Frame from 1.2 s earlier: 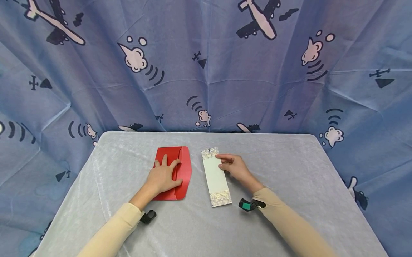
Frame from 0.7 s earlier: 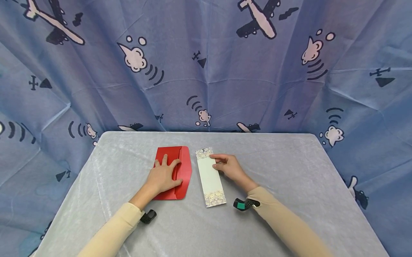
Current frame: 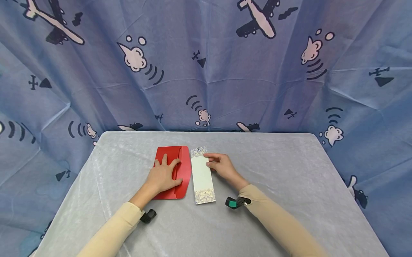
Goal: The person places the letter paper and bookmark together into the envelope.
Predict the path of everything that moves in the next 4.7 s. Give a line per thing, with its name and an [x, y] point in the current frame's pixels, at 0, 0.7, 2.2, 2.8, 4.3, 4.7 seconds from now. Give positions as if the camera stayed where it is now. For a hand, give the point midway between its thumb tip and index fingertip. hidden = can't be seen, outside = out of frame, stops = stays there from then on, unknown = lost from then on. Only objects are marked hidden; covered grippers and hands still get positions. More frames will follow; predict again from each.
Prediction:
folded floral letter paper with green-tasseled bookmark: [202, 175] [197, 174] [194, 171] stops
right hand: [212, 159] [207, 158] [204, 157] stops

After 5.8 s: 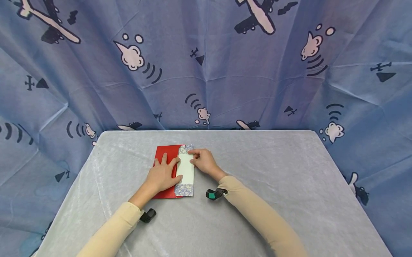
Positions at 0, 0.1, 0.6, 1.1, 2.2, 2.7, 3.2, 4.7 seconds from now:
right hand: [196, 156] [196, 156] [195, 156] [195, 157] [201, 149] [203, 149] [202, 144] [192, 156]

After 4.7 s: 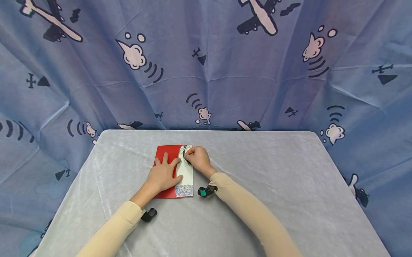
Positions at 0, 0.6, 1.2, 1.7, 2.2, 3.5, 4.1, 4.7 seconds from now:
right hand: [193, 156] [193, 158] [199, 157] [200, 161] [199, 162] [196, 164] stops

